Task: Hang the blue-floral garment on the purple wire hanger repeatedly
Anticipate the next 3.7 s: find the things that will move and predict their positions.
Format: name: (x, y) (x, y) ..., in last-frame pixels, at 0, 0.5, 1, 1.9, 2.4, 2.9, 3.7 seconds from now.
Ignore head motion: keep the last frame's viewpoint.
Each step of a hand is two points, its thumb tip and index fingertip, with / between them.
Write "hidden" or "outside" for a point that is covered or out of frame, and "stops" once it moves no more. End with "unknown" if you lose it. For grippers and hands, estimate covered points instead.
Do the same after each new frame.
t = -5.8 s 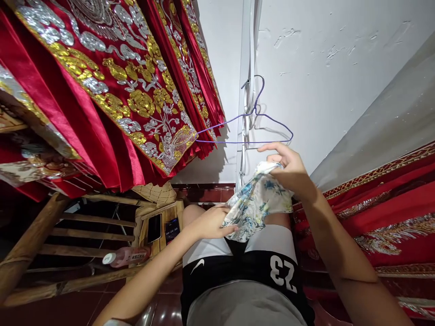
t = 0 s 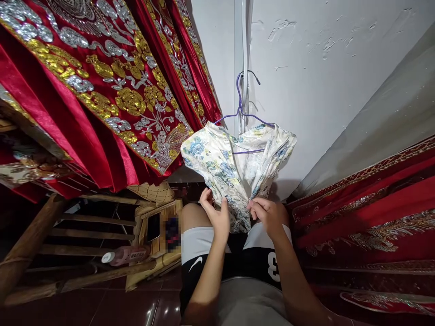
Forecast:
white blue-floral garment: (237, 174) (243, 169) (241, 167) (239, 164) (261, 170) (257, 207) (240, 189)
left hand: (226, 198)/(213, 190) (244, 203)/(245, 209) unknown
right hand: (248, 201)/(248, 212) (246, 166)/(245, 174) (251, 138)/(249, 148) (243, 183)/(244, 190) (263, 196)/(267, 207) (267, 174)/(253, 194) (248, 144)/(246, 136)

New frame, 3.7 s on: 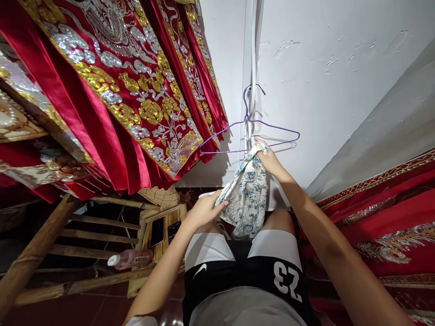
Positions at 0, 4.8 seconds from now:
white blue-floral garment: (246, 195) (237, 181)
left hand: (226, 203)/(224, 203) (238, 211)/(236, 195)
right hand: (254, 151)/(252, 143) (250, 205)/(256, 213)

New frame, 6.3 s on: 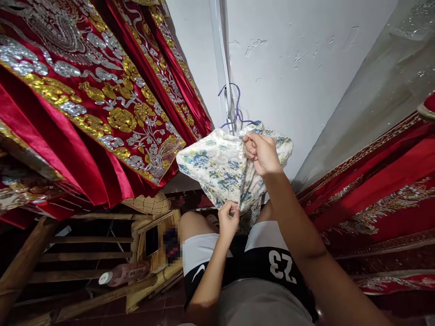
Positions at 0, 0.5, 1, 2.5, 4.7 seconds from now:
white blue-floral garment: (232, 174) (240, 179) (221, 168) (240, 209) hidden
left hand: (240, 208)/(241, 211) (234, 144)/(237, 144) unknown
right hand: (245, 130)/(245, 143) (239, 142)/(236, 154) (234, 189)/(235, 198) (240, 197)/(238, 191) unknown

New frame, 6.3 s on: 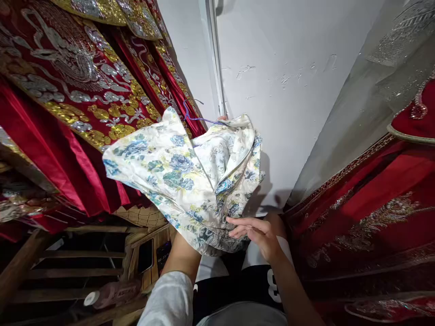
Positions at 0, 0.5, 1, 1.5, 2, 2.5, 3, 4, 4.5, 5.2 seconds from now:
white blue-floral garment: (197, 181) (222, 195) (221, 189) (223, 191) (236, 181) (230, 184) (231, 187) (250, 181) (249, 215) (231, 206)
right hand: (247, 232)/(232, 224) (240, 221)/(233, 232) (235, 214)/(245, 225) (240, 210)/(248, 224) (227, 209)/(229, 221) (230, 147)/(231, 160) (230, 160)/(230, 173) (251, 215)/(255, 229) (246, 199)/(230, 209) (233, 168)/(230, 156)

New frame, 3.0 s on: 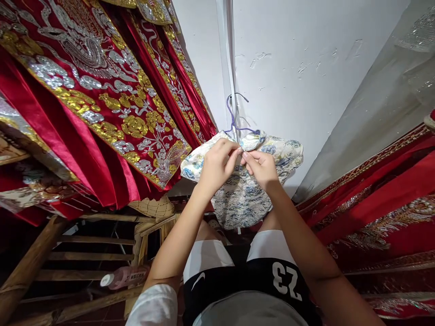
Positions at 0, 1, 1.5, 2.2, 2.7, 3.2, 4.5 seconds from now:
white blue-floral garment: (242, 181) (259, 176) (258, 210) (238, 200) (237, 209) (230, 191) (236, 178)
left hand: (242, 150)/(243, 152) (219, 194)/(218, 198) (252, 208)/(253, 208) (224, 211)/(224, 213) (205, 204)/(205, 210) (210, 148)/(214, 142) (186, 164)/(191, 167)
right hand: (242, 154)/(240, 167) (260, 210)/(264, 223) (255, 193)/(238, 203) (241, 162)/(238, 151) (260, 179)/(256, 176) (261, 183)/(258, 181) (274, 155)/(266, 153)

